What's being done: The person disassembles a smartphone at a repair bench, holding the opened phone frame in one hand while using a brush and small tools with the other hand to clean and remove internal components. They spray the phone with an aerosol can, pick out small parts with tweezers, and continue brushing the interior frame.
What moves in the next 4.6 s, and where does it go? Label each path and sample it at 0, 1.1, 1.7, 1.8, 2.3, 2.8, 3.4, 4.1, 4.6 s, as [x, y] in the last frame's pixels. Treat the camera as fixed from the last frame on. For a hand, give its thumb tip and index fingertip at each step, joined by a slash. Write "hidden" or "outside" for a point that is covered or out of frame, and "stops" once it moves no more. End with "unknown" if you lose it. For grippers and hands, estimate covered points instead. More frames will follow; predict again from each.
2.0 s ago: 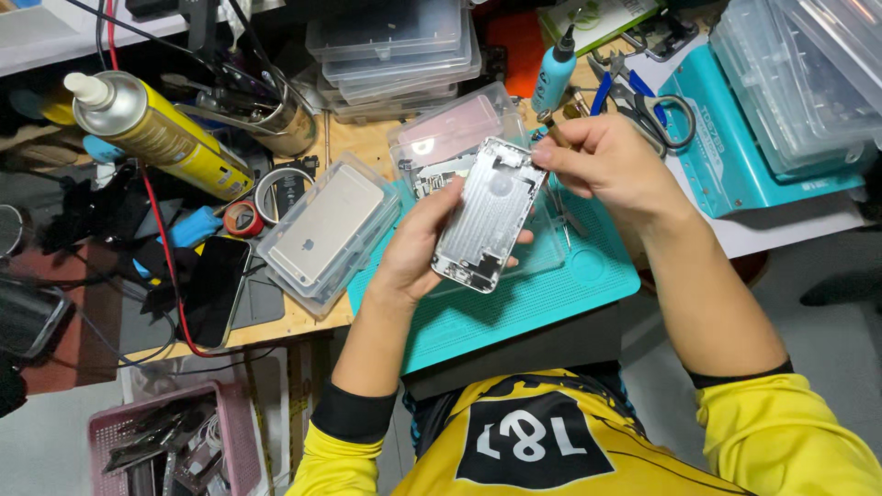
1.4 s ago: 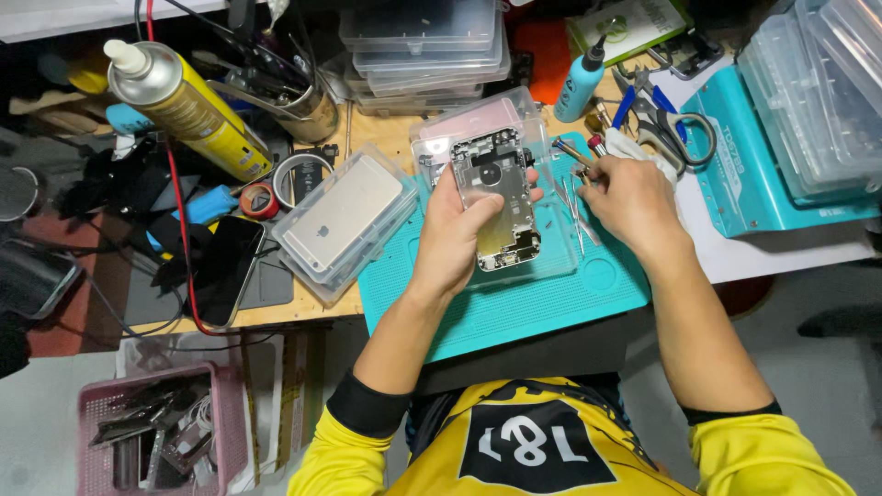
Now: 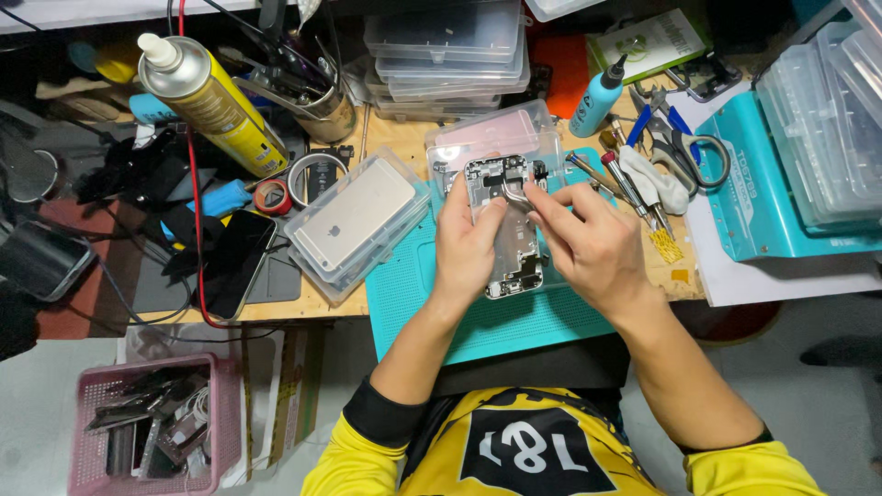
opened silver phone frame: [504, 226] [497, 228] [497, 232] [497, 233] [498, 234] [495, 237] [495, 242] [484, 249] [439, 239]
curved metal tweezers: [531, 204] [534, 202] [534, 202] [534, 203] [534, 202] [531, 203] [530, 199] [527, 201] [573, 182]
black charging port flex cable: [526, 273] [519, 275] [518, 276] [518, 276] [518, 277] [518, 282] [516, 284] [501, 295] [465, 280]
small black and gold flex cable: [499, 178] [492, 182] [490, 187] [490, 188] [492, 188] [492, 189] [490, 190] [498, 194] [517, 152]
left hand: [501, 201]/[500, 163] [493, 198]/[495, 175] [493, 197]/[479, 156] [493, 198]/[482, 160] [491, 198]/[482, 165] [489, 198]/[482, 168] [488, 201]/[483, 178] [487, 204]/[486, 186] [432, 198]/[424, 173]
right hand: [535, 215]/[527, 187] [539, 209]/[535, 183] [537, 209]/[540, 187] [536, 209]/[541, 190] [532, 208]/[539, 195] [529, 210]/[536, 196] [528, 204]/[536, 191] [548, 208]/[540, 197] [555, 183]/[552, 174]

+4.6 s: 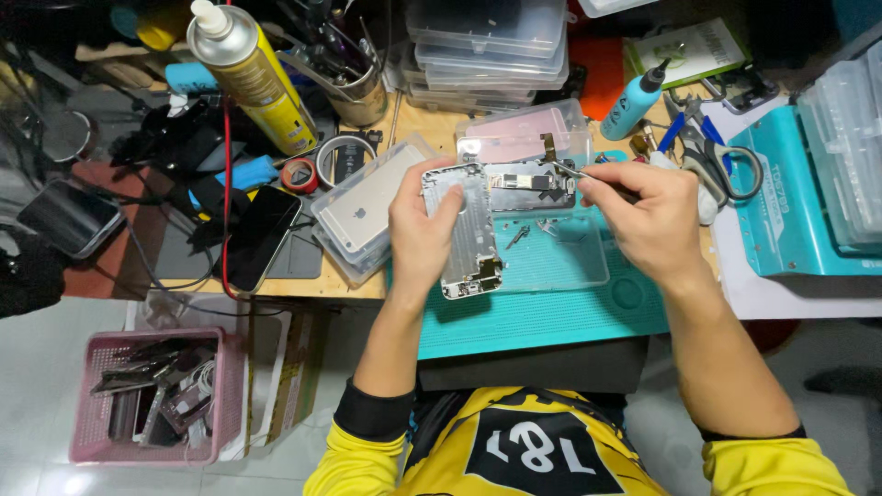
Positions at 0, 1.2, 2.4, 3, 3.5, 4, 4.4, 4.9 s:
opened silver phone frame: [463, 230] [451, 211] [486, 208] [523, 203] [525, 187] [530, 180] [497, 165] [500, 174]
curved metal tweezers: [604, 183] [572, 170] [537, 159] [589, 150] [605, 159] [610, 158] [603, 180] [617, 179]
black charging port flex cable: [485, 273] [475, 251] [498, 252] [530, 247] [545, 237] [570, 213] [558, 171] [563, 167]
small black and gold flex cable: [550, 149] [536, 163] hidden hidden hidden hidden hidden hidden
left hand: [460, 188]/[453, 163] [443, 181]/[426, 141] [485, 176]/[492, 160] [524, 171]/[529, 147] [505, 168]/[500, 135] [527, 191]/[536, 182] [497, 176]/[499, 166] [504, 185]/[517, 175]
right hand: [585, 182]/[583, 173] [563, 177]/[559, 159] [547, 171]/[524, 148] [558, 160]/[557, 160] [582, 176]/[572, 172] [582, 169]/[576, 165] [571, 202]/[570, 187] [580, 202]/[579, 182]

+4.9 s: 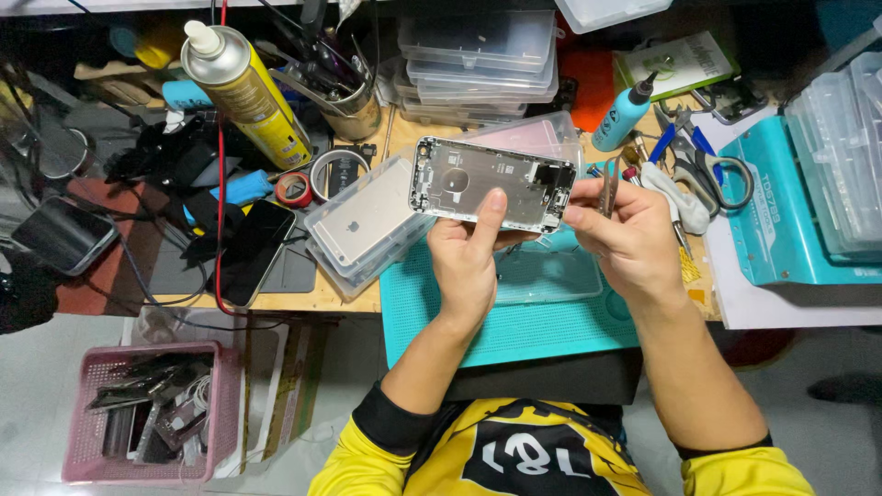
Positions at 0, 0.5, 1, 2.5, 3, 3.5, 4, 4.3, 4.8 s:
opened silver phone frame: [492, 186] [525, 202] [521, 239] [533, 252] [526, 252] [508, 249] [512, 252] [511, 245] [472, 196]
curved metal tweezers: [608, 190] [632, 163] [580, 196] [561, 206] [553, 217] [564, 209] [558, 205] [563, 205] [552, 213]
black charging port flex cable: [554, 179] [574, 164] [513, 183] [511, 194] [499, 200] [492, 194] [494, 198] [489, 191] [424, 186]
left hand: [495, 197]/[509, 187] [401, 200]/[499, 178] [491, 180]/[531, 160] [515, 202]/[522, 177] [507, 207]/[515, 173] [500, 205]/[523, 176] [503, 206]/[520, 179] [497, 198]/[514, 174] [437, 181]/[423, 149]
right hand: [572, 213]/[571, 193] [598, 180]/[590, 169] [590, 205]/[580, 179] [558, 211]/[558, 189] [548, 226]/[549, 199] [567, 216]/[565, 195] [561, 212]/[561, 194] [564, 211]/[563, 193] [544, 222]/[545, 201]

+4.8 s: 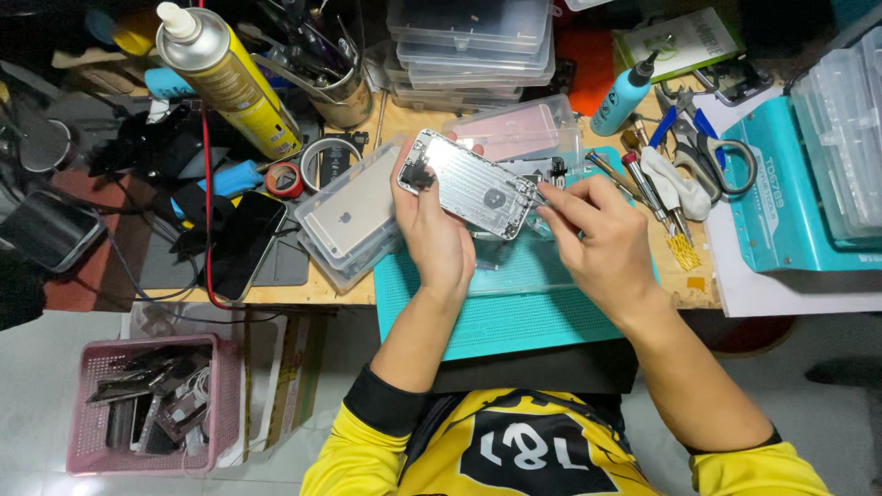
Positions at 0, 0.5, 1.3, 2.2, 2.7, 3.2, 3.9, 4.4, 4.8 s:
opened silver phone frame: [467, 185] [438, 191] [407, 206] [529, 235] [533, 231] [524, 229] [507, 223] [489, 217] [504, 226]
curved metal tweezers: [549, 201] [563, 195] [554, 225] [587, 197] [595, 195] [586, 192] [586, 187] [588, 177] [573, 193]
black charging port flex cable: [418, 175] [389, 184] [357, 194] [528, 181] [529, 175] [514, 173] [499, 164] [492, 152] [513, 165]
left hand: [431, 169]/[416, 136] [401, 178]/[386, 147] [372, 189]/[367, 158] [528, 184]/[534, 163] [536, 179]/[538, 155] [525, 178]/[526, 150] [512, 170]/[509, 144] [493, 161]/[492, 138] [506, 174]/[507, 148]
right hand: [541, 211]/[542, 188] [553, 198]/[553, 181] [545, 228]/[543, 213] [580, 201]/[580, 181] [586, 202]/[587, 185] [575, 193]/[577, 177] [570, 191]/[574, 177] [577, 186]/[580, 170] [558, 195]/[561, 182]

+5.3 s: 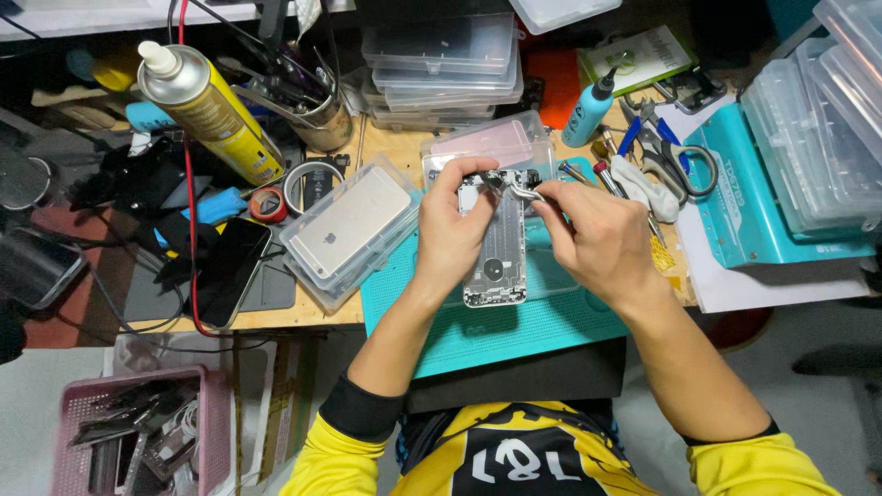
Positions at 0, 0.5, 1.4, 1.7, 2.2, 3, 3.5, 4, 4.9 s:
opened silver phone frame: [495, 240] [495, 238] [502, 239] [502, 241] [502, 245] [442, 242] [406, 253] [440, 244] [477, 209]
curved metal tweezers: [542, 198] [533, 194] [556, 204] [545, 203] [539, 208] [573, 176] [484, 188] [593, 152] [564, 204]
black charging port flex cable: [496, 182] [494, 179] [497, 184] [495, 188] [499, 193] [481, 200] [472, 204] [567, 169] [547, 242]
left hand: [493, 189]/[494, 165] [496, 186]/[494, 164] [505, 189]/[503, 167] [506, 193]/[501, 169] [508, 201]/[504, 173] [438, 196]/[430, 175] [400, 227]/[378, 187] [437, 220]/[423, 187] [437, 204]/[422, 156]
right hand: [537, 202]/[542, 190] [536, 201]/[540, 190] [545, 203]/[548, 191] [545, 204]/[552, 193] [549, 210]/[555, 196] [551, 193]/[560, 170] [492, 197]/[490, 177] [573, 169]/[583, 171] [548, 209]/[541, 206]

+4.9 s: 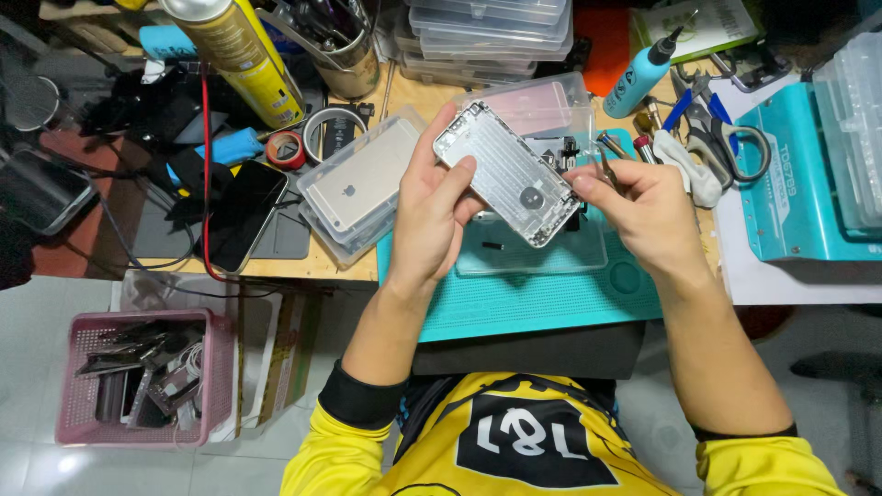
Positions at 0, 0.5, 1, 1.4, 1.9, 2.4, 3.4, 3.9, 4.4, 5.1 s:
opened silver phone frame: [507, 174] [522, 168] [529, 172] [525, 165] [513, 145] [481, 154] [541, 201] [537, 197] [538, 199] [537, 188]
brown-handled pry blade: [613, 145] [613, 145] [613, 145] [638, 160] [649, 153] [594, 142] [611, 169] [565, 213] [562, 211] [563, 206]
curved metal tweezers: [609, 174] [647, 130] [631, 189] [609, 223] [609, 223] [609, 223] [609, 223] hidden hidden hidden
left hand: [466, 163]/[454, 111] [504, 162]/[496, 117] [498, 142]/[536, 137] [490, 142]/[532, 132] [512, 159]/[505, 130] [452, 144]/[466, 131] [515, 192]/[531, 174] [506, 195]/[522, 169] [507, 193]/[523, 169] [504, 187]/[515, 159]
right hand: [583, 181]/[574, 177] [624, 160]/[614, 152] [608, 198]/[626, 185] [622, 183]/[636, 189] [641, 163]/[664, 166] [597, 157]/[573, 158] [603, 177]/[600, 150] [552, 215]/[557, 201] [551, 213]/[557, 201] [549, 207]/[555, 191]

